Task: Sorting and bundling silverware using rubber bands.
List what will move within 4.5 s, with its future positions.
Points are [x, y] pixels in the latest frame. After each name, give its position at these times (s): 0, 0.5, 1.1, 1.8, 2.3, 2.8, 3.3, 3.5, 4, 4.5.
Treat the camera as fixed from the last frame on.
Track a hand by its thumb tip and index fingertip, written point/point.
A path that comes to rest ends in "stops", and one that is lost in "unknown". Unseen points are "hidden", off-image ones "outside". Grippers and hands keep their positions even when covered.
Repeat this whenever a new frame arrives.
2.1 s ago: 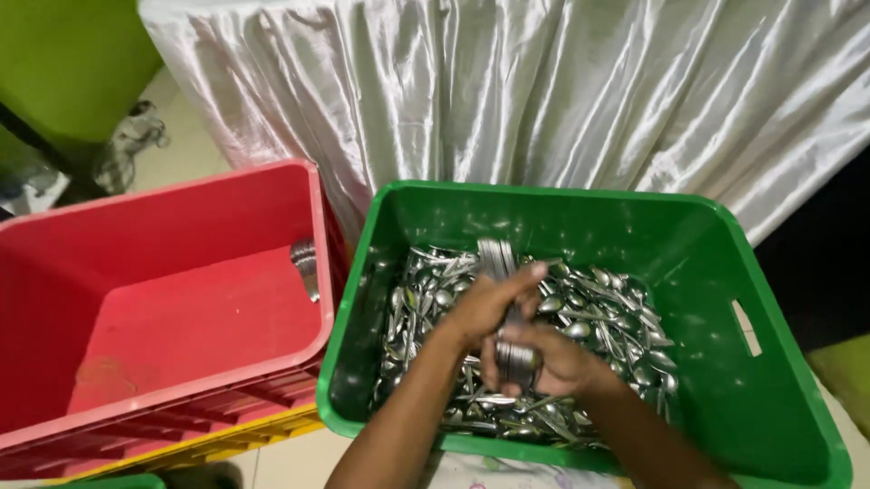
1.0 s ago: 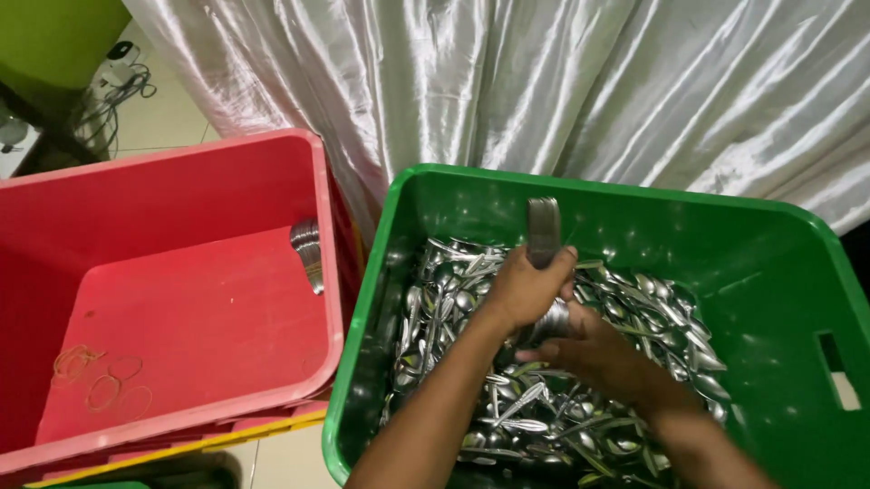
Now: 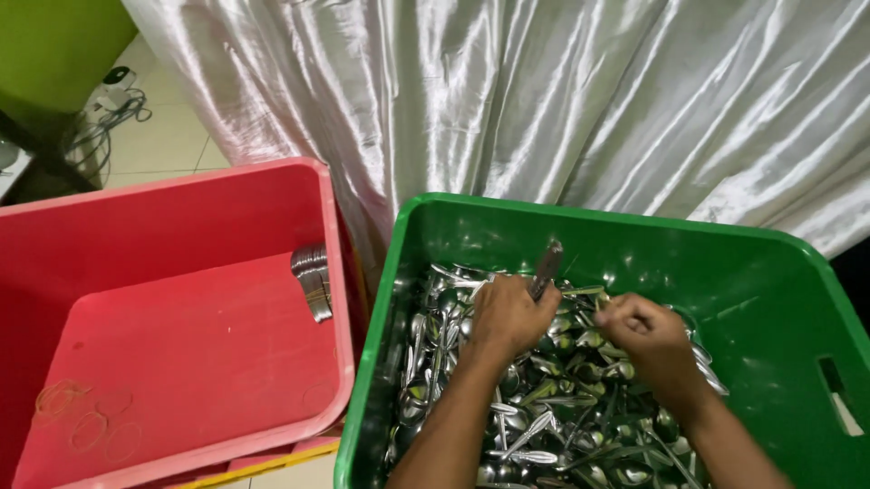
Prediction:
stacked bundle of steel spoons: [540, 285] [576, 327] [598, 368] [630, 369] [607, 380] [541, 266] [575, 282] [598, 320] [599, 313] [586, 292]
yellow rubber band: [602, 307] [654, 299] [603, 326] [641, 307] [621, 371] [585, 310] [650, 290] [675, 322] [617, 330] [617, 295]
left hand: [550, 293]/[535, 323] [580, 342]/[559, 358] [616, 386]/[598, 408] [632, 427]/[631, 420] [569, 412]/[557, 397] [569, 320]/[568, 312] [604, 346]/[606, 334] [600, 378]/[595, 363] [596, 376]/[595, 367] [603, 363]/[605, 349]
right hand: [597, 319]/[610, 334] [651, 308]/[634, 270] [605, 335]/[613, 341] [641, 310]/[636, 318] [638, 386]/[607, 358] [713, 354]/[687, 371] [763, 290]/[740, 241] [677, 328]/[668, 259] [684, 341]/[666, 350] [722, 287]/[716, 244]

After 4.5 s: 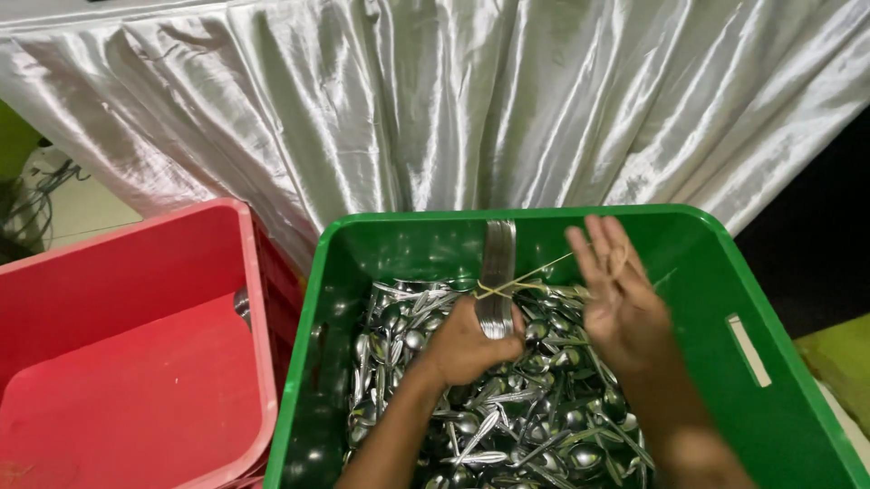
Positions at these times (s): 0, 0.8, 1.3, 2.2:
stacked bundle of steel spoons: [496, 285] [483, 283] [510, 288] [531, 350]
yellow rubber band: [527, 283] [513, 283] [544, 282] [558, 320]
left hand: [520, 352]/[522, 338] [501, 347]/[504, 340] [532, 357]/[536, 339] [508, 398]/[488, 382]
right hand: [614, 260]/[609, 218] [593, 303]/[584, 318] [583, 274]/[576, 228] [557, 306]/[544, 303]

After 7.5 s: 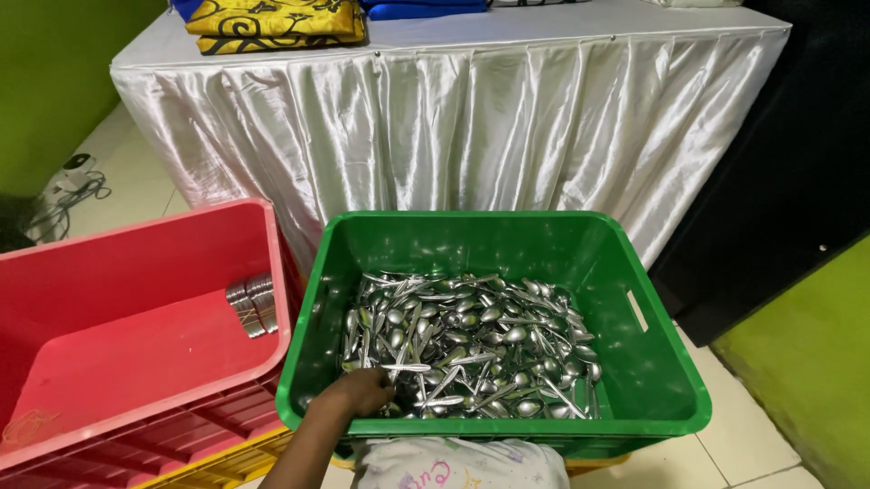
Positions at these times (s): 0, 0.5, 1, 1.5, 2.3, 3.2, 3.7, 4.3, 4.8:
fanned bunch of steel spoons: hidden hidden hidden hidden hidden [506, 277] [467, 281] [506, 271] [478, 297]
left hand: [389, 395]/[384, 391] [393, 395]/[388, 395] [374, 354]/[364, 350] [388, 338]/[380, 336] [408, 358]/[403, 350] [387, 339]/[391, 319] [456, 285]/[456, 280] [441, 361]/[448, 341] [472, 296]/[469, 297]

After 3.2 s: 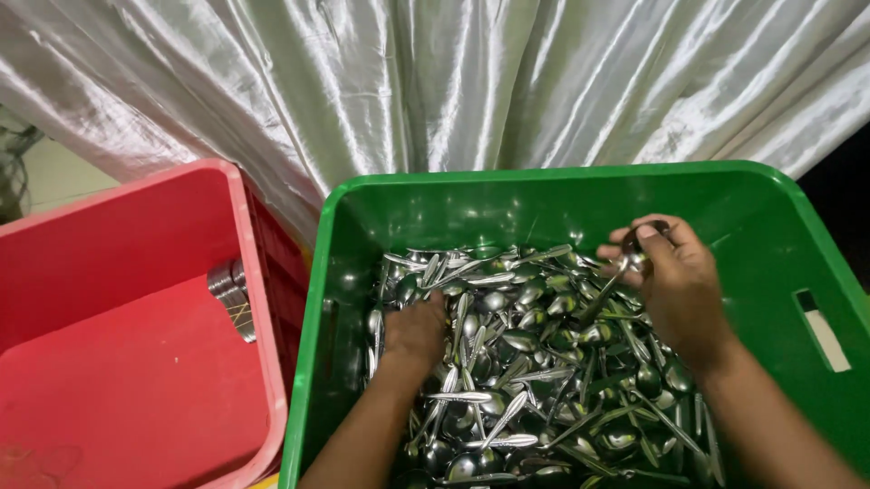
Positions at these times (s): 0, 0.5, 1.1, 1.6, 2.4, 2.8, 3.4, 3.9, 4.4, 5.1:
fanned bunch of steel spoons: [623, 266] [567, 290] [617, 252] [565, 287] [577, 272] [565, 272] [587, 271] [617, 242] [582, 259] [569, 277]
left hand: [429, 335]/[430, 305] [549, 298]/[548, 290] [499, 348]/[506, 321] [556, 287]/[549, 286] [499, 307]/[490, 305] [553, 286]/[534, 264] [503, 282]/[503, 269] [539, 263]/[534, 261] [566, 328]/[546, 334] [500, 366]/[480, 343]
right hand: [644, 230]/[626, 232] [549, 334]/[546, 262] [602, 255]/[585, 233] [557, 308]/[550, 288] [567, 289]/[560, 266] [565, 286]/[559, 272] [578, 281]/[574, 272] [601, 245]/[591, 228] [568, 272]/[558, 257] [563, 278]/[547, 276]

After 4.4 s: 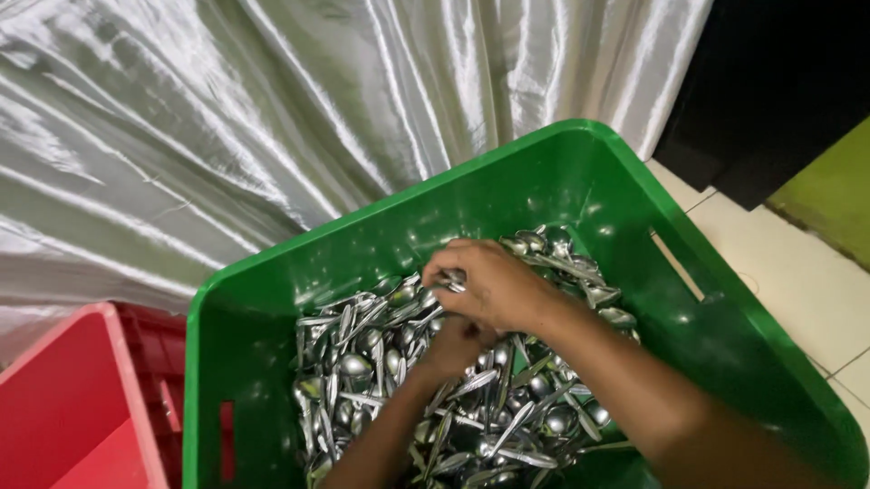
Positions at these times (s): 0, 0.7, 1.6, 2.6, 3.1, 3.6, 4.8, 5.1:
fanned bunch of steel spoons: [451, 283] [439, 309] [435, 315] [505, 283] [518, 255] [506, 281] [484, 261] [455, 287]
left hand: [498, 336]/[486, 346] [447, 396]/[427, 377] [401, 350]/[411, 350] [427, 322]/[430, 306] [464, 402]/[469, 397] [501, 408]/[465, 416] [501, 343]/[496, 338] [429, 301]/[414, 281]
right hand: [439, 302]/[429, 289] [431, 312]/[417, 315] [440, 314]/[410, 297] [479, 235]/[491, 195] [533, 206]/[531, 183] [479, 250]/[468, 230] [459, 277]/[451, 261] [437, 329]/[442, 284]

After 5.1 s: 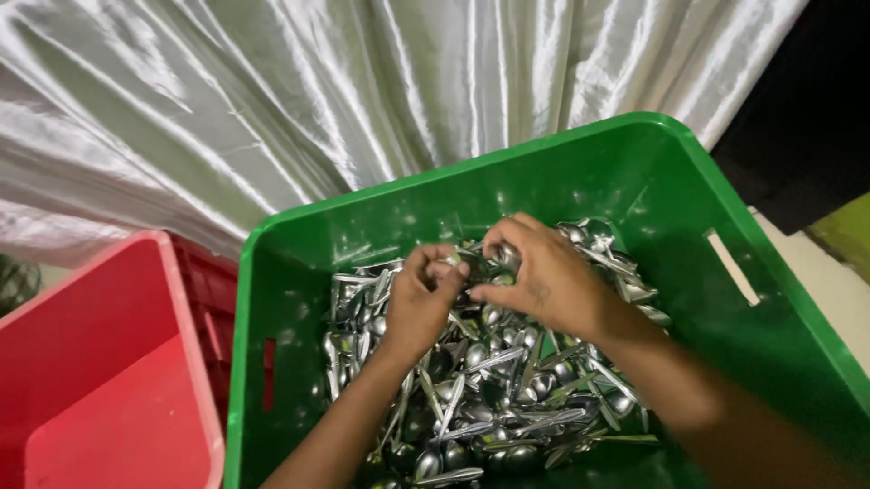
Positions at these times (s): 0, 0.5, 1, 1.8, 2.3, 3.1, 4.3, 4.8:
fanned bunch of steel spoons: [503, 261] [513, 258] [485, 298] [504, 303] [498, 300] [539, 296] [519, 267] [497, 296]
left hand: [469, 274]/[456, 254] [456, 362]/[452, 339] [434, 337]/[436, 299] [442, 360]/[450, 350] [467, 311]/[470, 301] [468, 381]/[472, 356] [487, 397]/[477, 389] [464, 298]/[464, 292]
right hand: [480, 297]/[490, 256] [511, 276]/[468, 233] [479, 321]/[462, 286] [494, 313]/[474, 300] [484, 331]/[487, 294] [524, 245]/[512, 229] [508, 285]/[496, 259] [480, 322]/[478, 296]

